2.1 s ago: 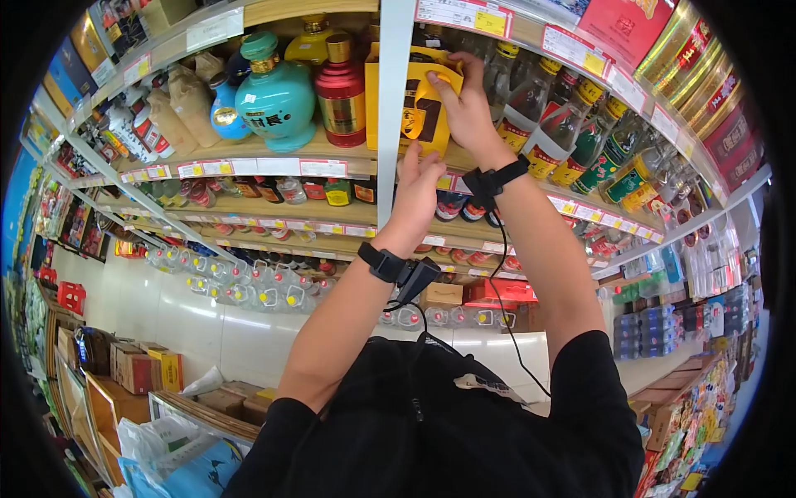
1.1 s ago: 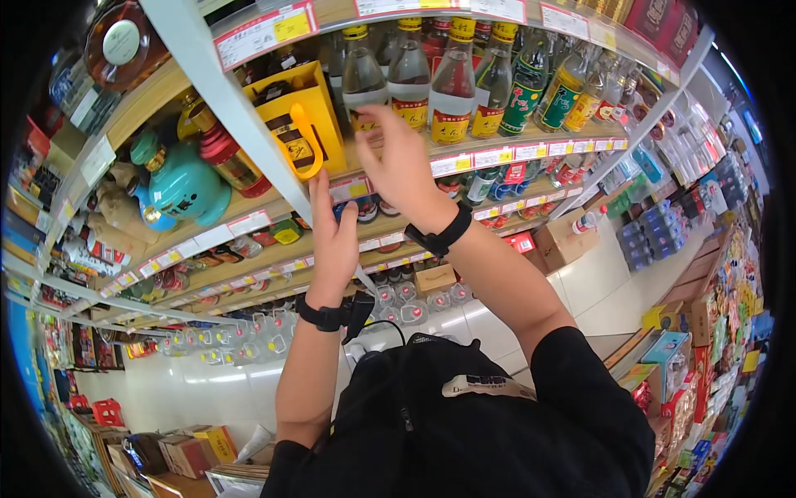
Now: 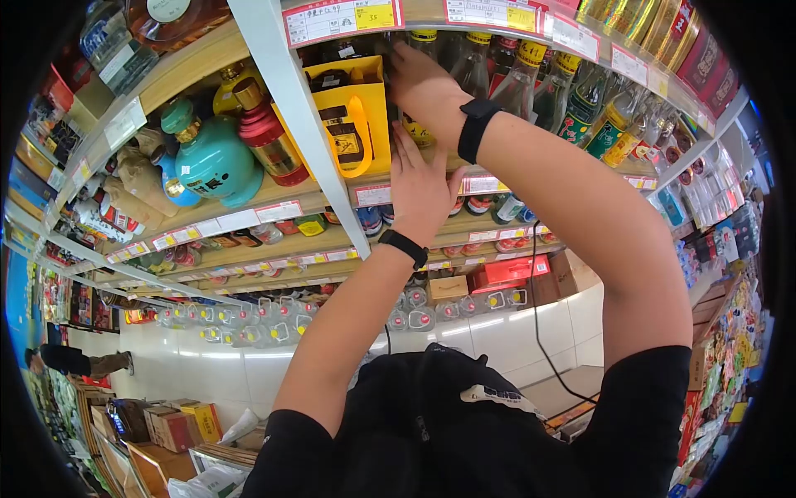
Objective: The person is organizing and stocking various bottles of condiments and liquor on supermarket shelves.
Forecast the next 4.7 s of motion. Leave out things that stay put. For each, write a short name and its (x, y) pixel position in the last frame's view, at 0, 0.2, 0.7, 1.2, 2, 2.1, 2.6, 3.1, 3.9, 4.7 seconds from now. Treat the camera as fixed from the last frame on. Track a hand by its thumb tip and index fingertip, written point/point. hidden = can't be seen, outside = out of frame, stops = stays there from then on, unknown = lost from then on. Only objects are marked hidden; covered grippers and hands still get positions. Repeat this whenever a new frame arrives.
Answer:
clear liquor bottle with yellow cap: (552, 97) (552, 97) (552, 97) (552, 112) (627, 182) (583, 202) (479, 137) (466, 114) (474, 120) (458, 142)
left hand: (460, 166)/(442, 125) (466, 166)/(448, 126) (467, 165)/(448, 126) (475, 166)/(471, 128) (480, 182)/(455, 136) (481, 206)/(446, 157) (498, 204)/(443, 147) (484, 165)/(430, 140) (465, 177)/(446, 176) (469, 213)/(422, 183)
right hand: (412, 90)/(404, 86) (415, 94)/(406, 88) (477, 129)/(463, 102) (560, 73)/(575, 68) (667, 159)/(668, 140) (619, 143)/(609, 129) (488, 61)/(485, 56) (480, 47)/(486, 37) (472, 67)/(485, 46) (464, 64)/(476, 45)

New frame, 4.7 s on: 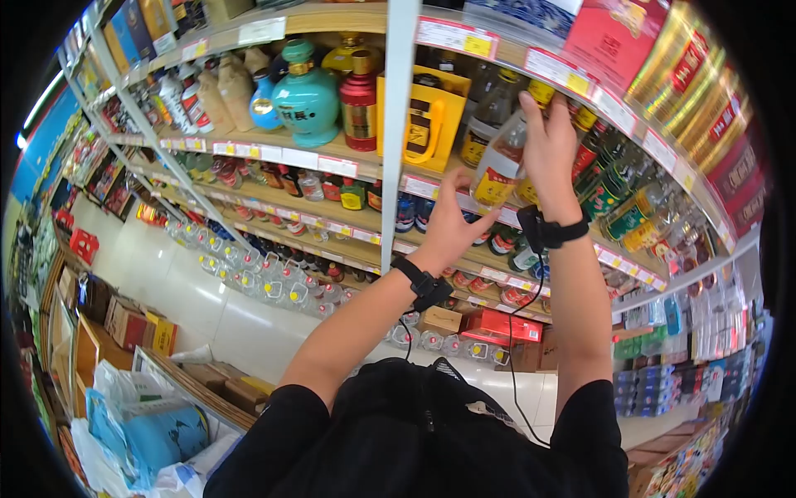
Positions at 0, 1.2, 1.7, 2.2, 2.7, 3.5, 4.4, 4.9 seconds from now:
clear liquor bottle with yellow cap: (507, 152) (240, 306) (204, 364) (206, 354) (194, 366) (145, 322) (112, 293) (94, 260)
left hand: (496, 211)/(470, 174) (247, 323)/(245, 317) (212, 370)/(213, 372) (217, 370)/(215, 370) (202, 376)/(202, 379) (148, 328)/(152, 333) (112, 294)/(116, 301) (95, 265)/(98, 270)
right hand: (528, 94)/(542, 88) (413, 440)/(415, 431) (353, 323)/(355, 322) (338, 335)/(341, 340) (353, 317)/(355, 317) (229, 265)/(232, 269) (160, 212)/(165, 214) (139, 261)/(141, 268)

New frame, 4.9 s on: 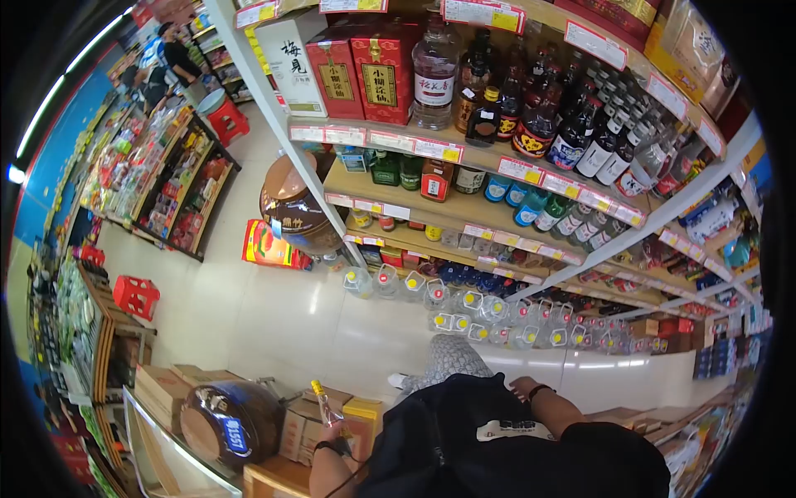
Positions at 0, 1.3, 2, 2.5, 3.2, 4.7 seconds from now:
clear liquor bottle with yellow cap: (328, 412) (234, 343) (246, 371) (248, 376) (248, 365) (249, 366)
left hand: (345, 421)/(346, 423) (240, 361)/(241, 362) (250, 393)/(253, 389) (250, 388)/(248, 392) (251, 378)/(252, 383) (249, 379)/(248, 376)
right hand: (509, 383)/(510, 388) (367, 414)/(368, 416) (365, 415)/(366, 414) (366, 411)/(367, 413) (369, 405)/(370, 407) (379, 421)/(379, 421)

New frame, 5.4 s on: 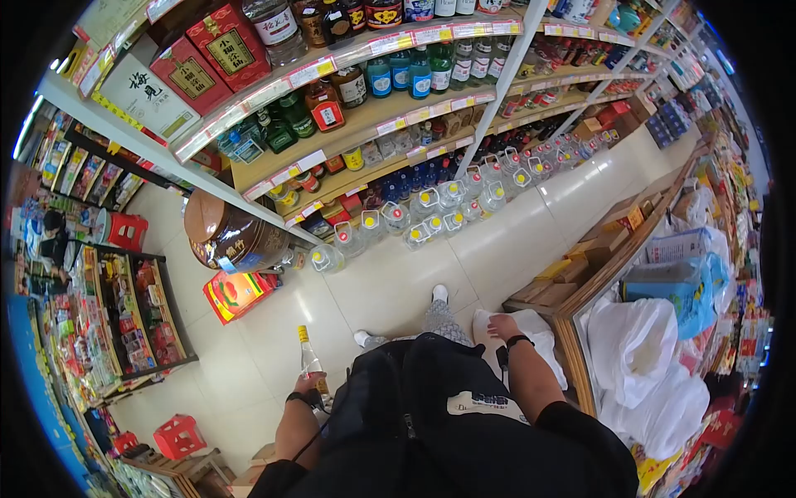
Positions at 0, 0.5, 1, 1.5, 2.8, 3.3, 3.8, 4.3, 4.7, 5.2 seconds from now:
clear liquor bottle with yellow cap: (311, 364) (350, 284) (355, 243) (374, 262) (366, 265) (382, 266) (463, 255) (541, 257) (575, 234) (624, 153)
left hand: (324, 372)/(319, 373) (359, 315)/(339, 298) (345, 272)/(345, 251) (351, 270)/(360, 269) (346, 275)/(356, 277) (365, 273)/(371, 279) (462, 261)/(454, 269) (548, 257)/(532, 255) (583, 223)/(567, 228) (627, 150)/(616, 148)
right hand: (489, 317)/(488, 320) (388, 220)/(384, 213) (376, 192)/(382, 207) (413, 232)/(409, 237) (398, 241)/(396, 248) (414, 244)/(412, 250) (492, 242)/(491, 246) (561, 253)/(560, 261) (589, 239)/(588, 244) (639, 155)/(632, 157)

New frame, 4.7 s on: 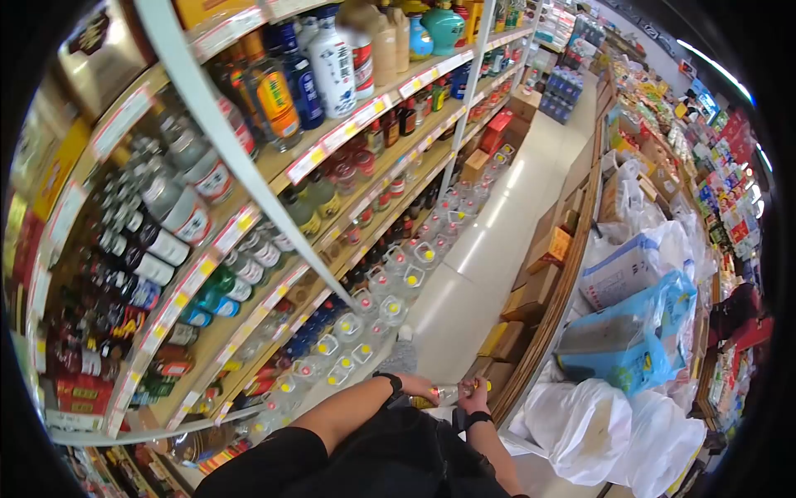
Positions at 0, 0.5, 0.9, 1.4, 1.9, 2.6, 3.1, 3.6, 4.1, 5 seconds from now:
clear liquor bottle with yellow cap: (448, 395) (488, 250) (516, 179) (533, 153) (525, 111) (515, 99) (522, 88) (514, 89) (515, 87) (509, 27)
clear liquor bottle with yellow cap: hidden hidden hidden (491, 14) (491, 14) (497, 10) (505, 8) hidden hidden (515, 7)
left hand: (440, 402)/(433, 396) (486, 256)/(477, 247) (523, 188)/(505, 183) (539, 161)/(523, 162) (530, 113)/(515, 118) (526, 98)/(510, 107) (530, 90)/(511, 91) (525, 96)/(505, 96) (527, 91)/(507, 92) (522, 42)/(509, 35)
right hand: (477, 374)/(476, 382) (513, 234)/(505, 236) (523, 176)/(519, 178) (544, 136)/(544, 138) (504, 17)/(510, 13) (501, 15)/(506, 8) (506, 14)/(515, 5) (509, 15)/(515, 7) (513, 18)/(522, 9) (522, 35)/(512, 27)

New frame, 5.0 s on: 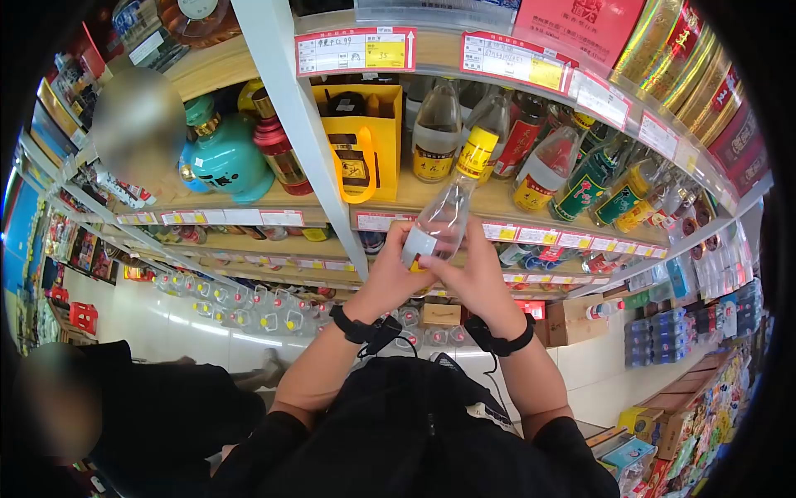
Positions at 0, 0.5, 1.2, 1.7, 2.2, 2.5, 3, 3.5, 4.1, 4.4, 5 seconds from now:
clear liquor bottle with yellow cap: (445, 212) (467, 163) (461, 155) (469, 150) (463, 144) (481, 147) (477, 207) (410, 263) stops
left hand: (442, 271)/(424, 230) (451, 242)/(422, 192) (442, 213)/(432, 205) (440, 215)/(435, 213) (436, 209)/(433, 205) (449, 212)/(443, 207) (469, 275)/(446, 209) (424, 310)/(407, 267) stops
right hand: (427, 260)/(448, 216) (454, 181)/(478, 150) (442, 174)/(487, 136) (445, 172)/(496, 140) (438, 166)/(489, 135) (455, 168)/(507, 141) (463, 244)/(484, 205) (472, 157)/(501, 156) (496, 214)/(512, 216) (527, 228)/(543, 224) (525, 186)/(555, 192)

